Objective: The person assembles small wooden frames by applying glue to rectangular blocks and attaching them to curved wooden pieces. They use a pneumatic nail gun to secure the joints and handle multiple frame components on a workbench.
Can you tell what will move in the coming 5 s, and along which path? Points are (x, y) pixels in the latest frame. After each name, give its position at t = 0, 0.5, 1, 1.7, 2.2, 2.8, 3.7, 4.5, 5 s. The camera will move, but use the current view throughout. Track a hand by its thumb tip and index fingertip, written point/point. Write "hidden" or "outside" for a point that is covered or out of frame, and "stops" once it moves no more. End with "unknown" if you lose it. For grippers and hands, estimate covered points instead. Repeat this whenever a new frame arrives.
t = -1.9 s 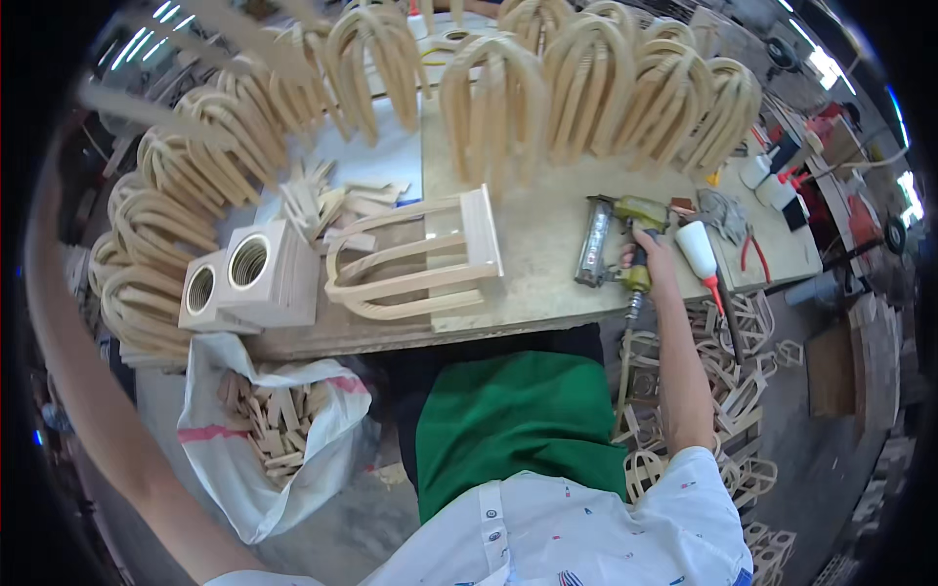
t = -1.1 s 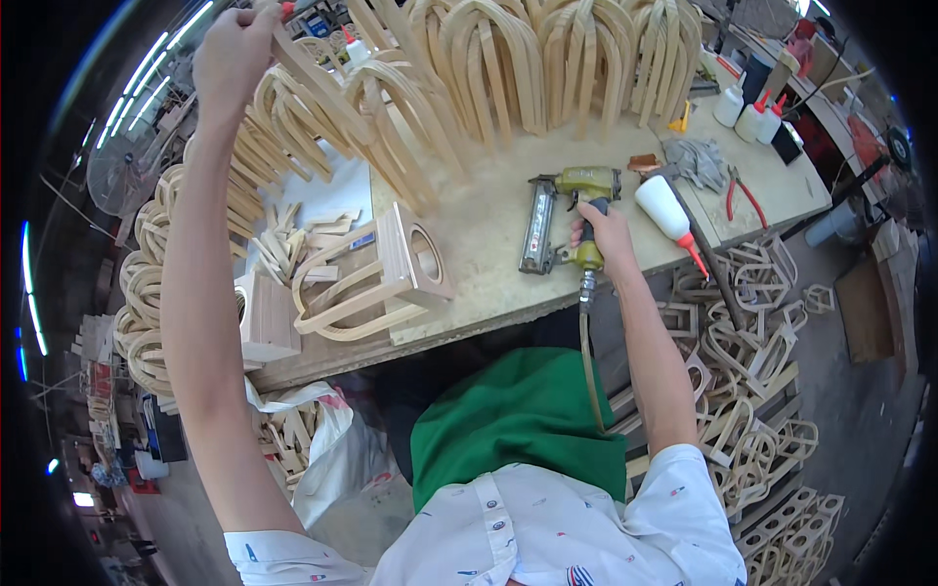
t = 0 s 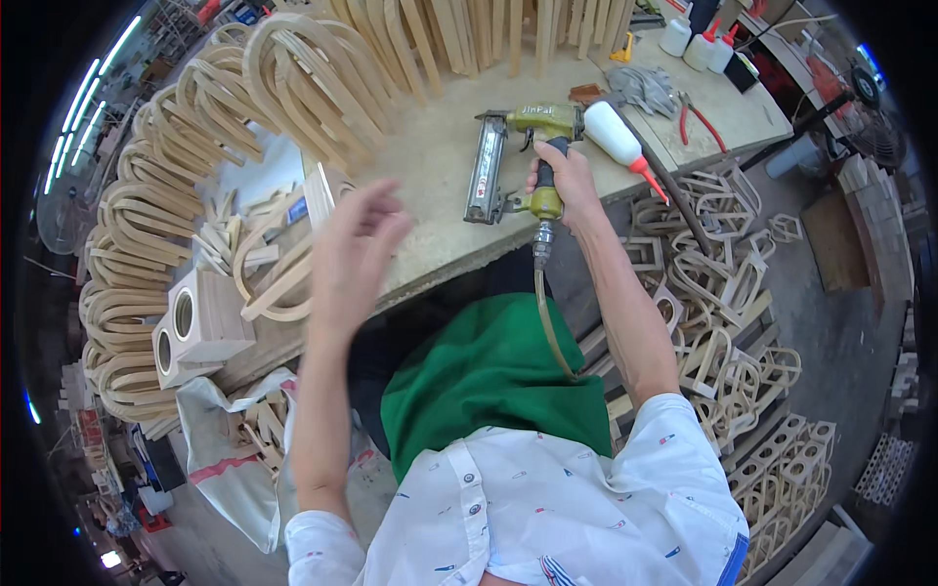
green pneumatic nail gun: (528, 149) (553, 202) (550, 196) (520, 177) (518, 173) (518, 175) (519, 174) (529, 188) (526, 200)
copper-colored nail strip: hidden hidden hidden (584, 96) (569, 96) (545, 105) (472, 262) (481, 183) (461, 187)
left hand: (405, 223)/(394, 188) (514, 263)/(483, 209) (490, 306)/(464, 257) (569, 98)/(568, 90) (562, 96)/(558, 94) (539, 107)/(539, 107) (447, 260)/(460, 253) (464, 193)/(457, 182) (460, 193)/(453, 182)
right hand: (538, 142)/(538, 154) (560, 205)/(557, 214) (556, 205)/(554, 214) (518, 178)/(521, 191) (518, 179)/(521, 190) (521, 173)/(523, 184) (526, 161)/(527, 175) (538, 187)/(539, 197) (532, 204)/(536, 209)

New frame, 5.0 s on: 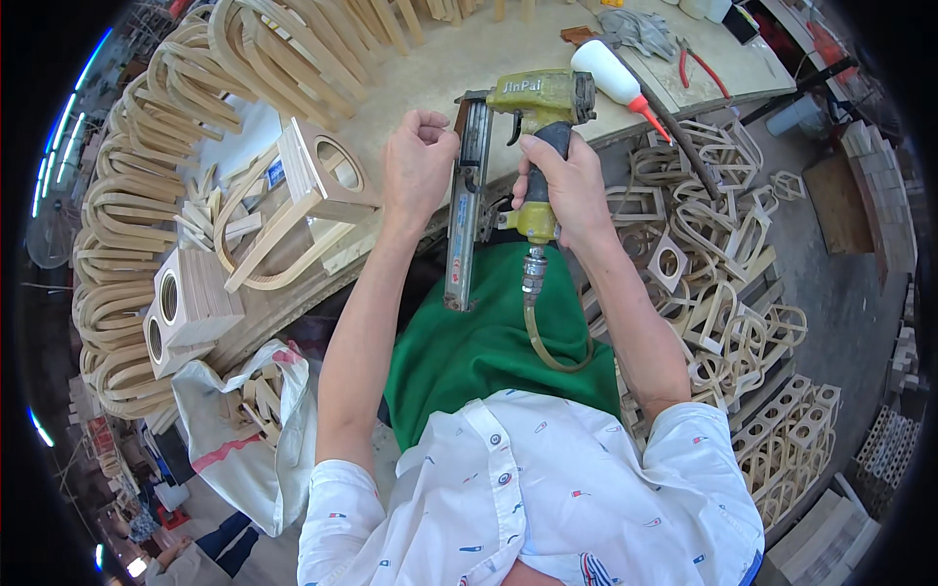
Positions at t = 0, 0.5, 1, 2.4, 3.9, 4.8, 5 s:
green pneumatic nail gun: (520, 136) (521, 139) (535, 144) (534, 152) (495, 175) (503, 101) (492, 97)
arched wooden frame with square holed base: (298, 202) (298, 202) (298, 202) (298, 202) (298, 202) (293, 199) (279, 208)
copper-colored nail strip: (450, 129) (456, 136) (479, 123) hidden hidden hidden hidden
left hand: (449, 134)/(441, 125) (464, 143)/(451, 126) (479, 132)/(486, 140) (485, 132)/(491, 157) (425, 255)/(423, 239) (332, 209)/(326, 191) (292, 212)/(291, 193)
right hand: (527, 139)/(532, 145) (526, 141)/(531, 148) (545, 143)/(546, 152) (547, 154)/(549, 161) (520, 173)/(524, 182) (517, 82)/(519, 91) (512, 90)/(515, 97)

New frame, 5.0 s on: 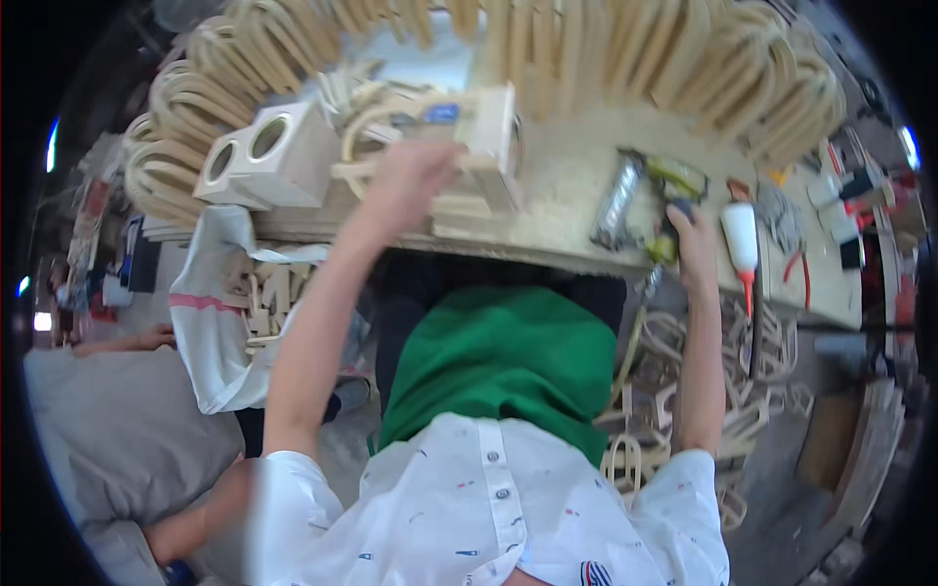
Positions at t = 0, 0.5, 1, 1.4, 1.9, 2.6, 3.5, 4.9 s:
arched wooden frame with square holed base: (447, 151) (447, 95) (495, 95) (508, 87) (500, 88) (509, 90) (513, 91) (524, 90)
left hand: (454, 163)/(464, 147) (390, 120)/(402, 102) (419, 125)/(407, 75) (486, 84)/(518, 66) (472, 76)/(500, 67) (520, 93)/(546, 66) (522, 100)/(549, 70) (515, 124)/(544, 87)
right hand: (672, 205)/(667, 210) (637, 201)/(653, 171) (529, 160)/(543, 153) (520, 150)/(536, 147) (522, 151)/(534, 141) (528, 147)/(544, 147) (534, 149)/(551, 152) (594, 106)/(532, 116)

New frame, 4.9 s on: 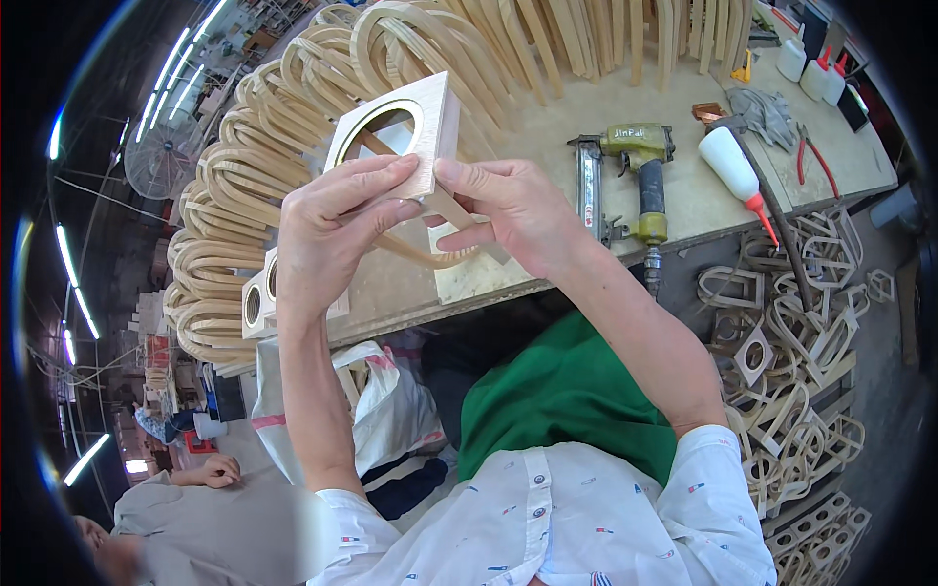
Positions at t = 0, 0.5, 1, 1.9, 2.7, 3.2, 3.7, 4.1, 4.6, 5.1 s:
green pneumatic nail gun: (627, 173) (627, 173) (627, 173) (558, 71) (451, 106) (376, 73) (511, 49) (487, 64) (493, 53) (392, 72)
arched wooden frame with square holed base: (407, 168) (404, 173) (409, 175) (401, 187) (402, 176) (190, 288) (382, 186) (410, 178) (410, 174) (417, 171)
left hand: (404, 210)/(408, 164) (404, 214)/(409, 165) (408, 212)/(407, 164) (428, 184)/(430, 144) (440, 184)/(439, 150) (399, 547)/(290, 370) (425, 188)/(400, 110) (384, 199)/(344, 161) (375, 189)/(353, 159) (395, 188)/(368, 157)
right hand: (444, 159)/(421, 190) (447, 161)/(425, 188) (655, 150)/(666, 153) (558, 40)/(603, 48) (460, 101)/(567, 106) (405, 132)/(491, 100) (516, 76)/(575, 46) (511, 70)/(567, 47) (525, 52)/(570, 34) (422, 74)/(471, 42)

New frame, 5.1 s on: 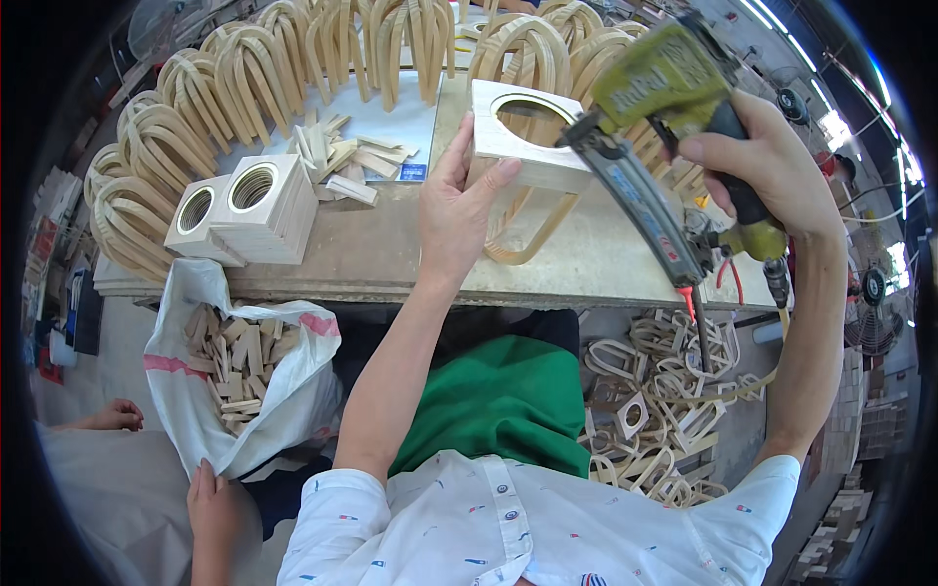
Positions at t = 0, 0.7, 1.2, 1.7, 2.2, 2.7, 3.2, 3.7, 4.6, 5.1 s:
green pneumatic nail gun: (674, 129) (614, 113) (613, 112) (693, 148) (690, 145) (654, 121) (637, 124) (630, 123) (635, 124) (692, 150)
left hand: (520, 163)/(472, 123) (530, 173)/(478, 131) (529, 174)/(478, 132) (498, 178)/(460, 115) (482, 180)/(474, 119) (506, 187)/(500, 127) (506, 183)/(516, 128) (509, 182)/(513, 137) (514, 195)/(509, 135) (500, 169)/(459, 122)
right hand: (687, 145)/(690, 142) (623, 128)/(630, 114) (622, 131)/(636, 121) (704, 163)/(715, 169) (703, 160)/(710, 165) (668, 140)/(677, 139) (647, 143)/(659, 136) (634, 142)/(645, 133) (640, 143)/(651, 126) (707, 163)/(718, 168)

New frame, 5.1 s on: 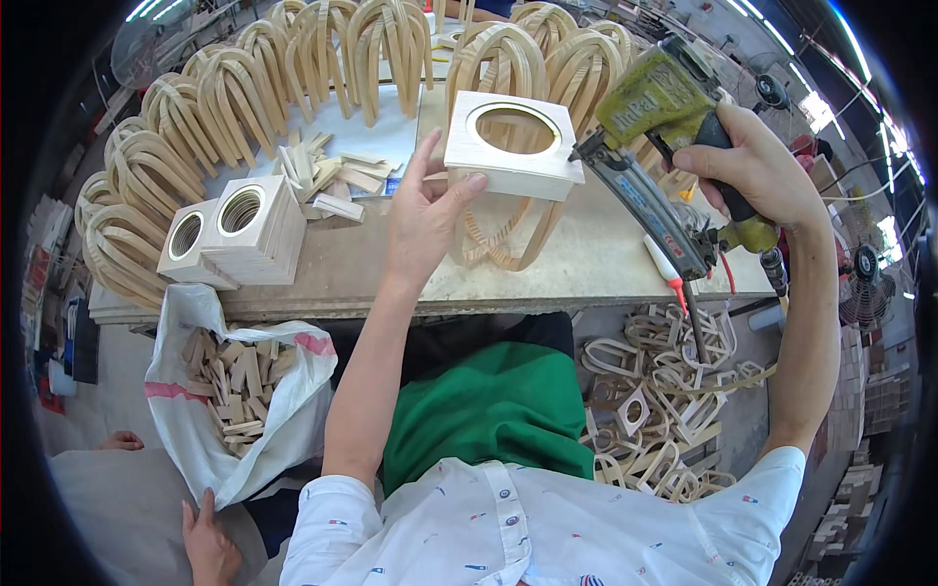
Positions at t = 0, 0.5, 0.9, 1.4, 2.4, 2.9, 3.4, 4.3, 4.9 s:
green pneumatic nail gun: (667, 144) (661, 139) (598, 121) (595, 111) (603, 201) (578, 208) (586, 221) stops
arched wooden frame with square holed base: (510, 171) (526, 174) (530, 177) (530, 174) (398, 149) (400, 249) (436, 268) (408, 238) (393, 201)
left hand: (480, 177)/(437, 134) (506, 186)/(469, 130) (521, 194)/(481, 133) (519, 197)/(477, 135) (335, 151)/(295, 105) (365, 246)/(320, 198) (405, 254)/(367, 206) (324, 205)/(335, 196) (327, 158)/(323, 145)
right hand: (683, 155)/(694, 159) (675, 151)/(684, 155) (616, 143)/(636, 138) (615, 139)/(626, 124) (609, 227)/(611, 200) (582, 229)/(584, 198) (550, 260)/(551, 242) (550, 259)/(546, 255) (479, 208)/(460, 185)

